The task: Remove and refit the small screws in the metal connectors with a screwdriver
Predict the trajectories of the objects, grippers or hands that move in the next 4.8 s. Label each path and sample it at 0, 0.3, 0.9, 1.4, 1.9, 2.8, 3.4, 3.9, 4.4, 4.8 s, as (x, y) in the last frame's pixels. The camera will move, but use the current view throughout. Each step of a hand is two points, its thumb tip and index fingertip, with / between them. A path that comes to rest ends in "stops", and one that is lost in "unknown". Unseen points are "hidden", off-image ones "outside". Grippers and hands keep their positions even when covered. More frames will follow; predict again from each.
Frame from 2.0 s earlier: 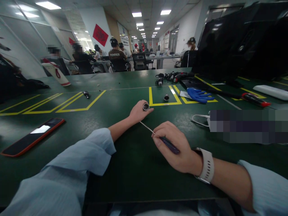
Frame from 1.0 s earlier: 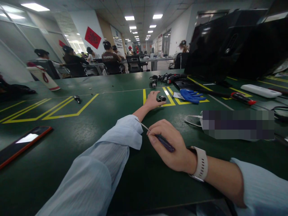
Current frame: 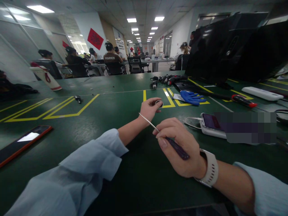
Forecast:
purple-handled screwdriver: (170, 141) (172, 132) (160, 137) (163, 138) (165, 140) (166, 135) (165, 136) (160, 151) (158, 158) (155, 164)
metal connector: (159, 104) (140, 134) (136, 138) (135, 137) (130, 134) (134, 138) (133, 138) (132, 140) stops
small screw: hidden hidden hidden (143, 146) (143, 146) (151, 150) (143, 146) hidden hidden hidden
left hand: (162, 102)/(163, 99) (144, 137)/(145, 129) (139, 146)/(148, 141) (137, 146)/(146, 145) (134, 138)/(138, 133) (136, 136)/(138, 130) (137, 139)/(138, 129) (137, 142)/(136, 133) (137, 142)/(135, 137) (138, 142)/(136, 138)
right hand: (162, 140)/(158, 142) (164, 131)/(160, 133) (153, 137)/(151, 138) (153, 138)/(151, 140) (154, 134)/(156, 147) (158, 130)/(159, 141) (159, 125)/(159, 139) (149, 150)/(149, 157) (146, 157)/(146, 163) (144, 160)/(146, 166)

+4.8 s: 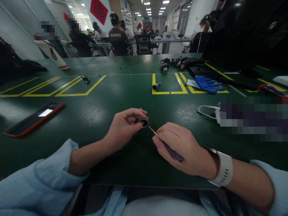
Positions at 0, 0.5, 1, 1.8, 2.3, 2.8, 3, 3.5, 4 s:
purple-handled screwdriver: (166, 146) (173, 145) (170, 131) (170, 132) (167, 139) (174, 138) (169, 126) (166, 126) (176, 121)
metal connector: (143, 122) (142, 121) (140, 117) (140, 117) (140, 119) (138, 117) (135, 112) (136, 113) (139, 114)
left hand: (147, 124)/(146, 120) (146, 123)/(144, 118) (144, 120)/(143, 112) (146, 119)/(145, 110) (145, 118)/(144, 114) (144, 116)/(142, 112) (140, 112)/(139, 106) (142, 114)/(142, 108) (144, 116)/(143, 107)
right hand: (155, 141)/(156, 147) (158, 137)/(159, 148) (157, 125)/(160, 140) (160, 130)/(158, 135) (154, 136)/(153, 139) (159, 130)/(157, 140) (158, 120)/(158, 132) (156, 121)/(159, 134) (167, 114)/(165, 128)

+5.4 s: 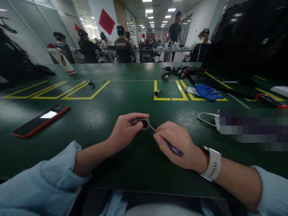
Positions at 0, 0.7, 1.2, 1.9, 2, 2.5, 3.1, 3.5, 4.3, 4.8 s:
purple-handled screwdriver: (167, 143) (181, 148) (183, 148) (186, 135) (187, 135) (181, 134) (172, 137) (175, 135) (177, 130) (171, 138)
metal connector: (158, 93) (158, 93) (160, 89) (149, 107) (146, 116) (146, 128) (145, 121) stops
metal connector: (144, 124) (168, 101) (173, 100) stops
left hand: (146, 123)/(150, 118) (170, 103)/(173, 97) (166, 90)/(165, 86) (152, 109)/(153, 104) (149, 118)/(151, 112) (148, 131)/(151, 125) (146, 130)/(156, 125) (144, 127)/(153, 124) (148, 126)/(149, 114) (149, 125)/(150, 114)
right hand: (157, 139)/(154, 143) (169, 143)/(162, 146) (170, 143)/(164, 144) (175, 131)/(169, 134) (176, 130)/(170, 135) (168, 127)/(169, 141) (160, 134)/(163, 143) (162, 130)/(165, 142) (166, 124)/(169, 138) (160, 136)/(159, 142)

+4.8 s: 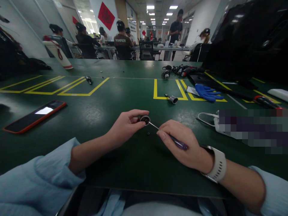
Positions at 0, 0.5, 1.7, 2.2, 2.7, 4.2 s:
purple-handled screwdriver: (171, 137) (168, 144) (170, 131) (172, 131) (174, 135) (173, 125)
small dark screw: (148, 133) (148, 133) (148, 133) (152, 139) hidden hidden
right hand: (160, 135)/(158, 141) (157, 139)/(155, 145) (160, 124)/(160, 137) (161, 123)/(164, 138) (162, 130)/(159, 138) (165, 120)/(160, 127)

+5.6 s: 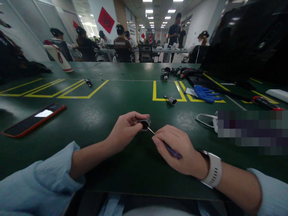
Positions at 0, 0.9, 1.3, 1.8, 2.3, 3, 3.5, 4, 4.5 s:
purple-handled screwdriver: (166, 145) (161, 150) (162, 146) (161, 149) (161, 150) (171, 96) (167, 107) (161, 121) (153, 138)
metal connector: (144, 124) (145, 120) (144, 120) (143, 121) (143, 122) (139, 118) (132, 116) (134, 117) (134, 118)
metal connector: (171, 101) (171, 101) (171, 101) (171, 101) (171, 101) (167, 97) (170, 96) (172, 95) (172, 95)
left hand: (147, 125)/(149, 119) (148, 122)/(147, 114) (147, 122)/(146, 114) (146, 122)/(145, 116) (145, 122)/(144, 118) (142, 118)/(142, 113) (135, 115)/(135, 112) (136, 117)/(136, 113) (137, 117)/(137, 113)
right hand: (155, 142)/(153, 147) (152, 144)/(151, 148) (155, 143)/(150, 144) (152, 145)/(148, 145) (152, 144)/(149, 146) (166, 100)/(170, 97) unknown

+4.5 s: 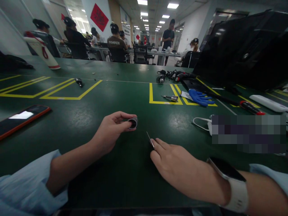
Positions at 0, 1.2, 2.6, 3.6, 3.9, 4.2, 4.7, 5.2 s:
purple-handled screwdriver: (152, 144) (173, 134) (173, 136) (168, 144) (166, 150) (164, 153) (165, 150) (166, 148)
metal connector: (132, 123) (138, 128) (139, 128) stops
left hand: (136, 122)/(136, 118) (141, 128)/(141, 119) (143, 129)/(142, 120) (146, 130)/(144, 121) (146, 131)/(145, 122) stops
right hand: (159, 159)/(153, 155) (164, 129)/(160, 140) (159, 133)/(162, 148) (158, 141)/(150, 143) (155, 147)/(148, 147) (154, 150)/(147, 150) (154, 148)/(149, 152) (155, 145)/(150, 150)

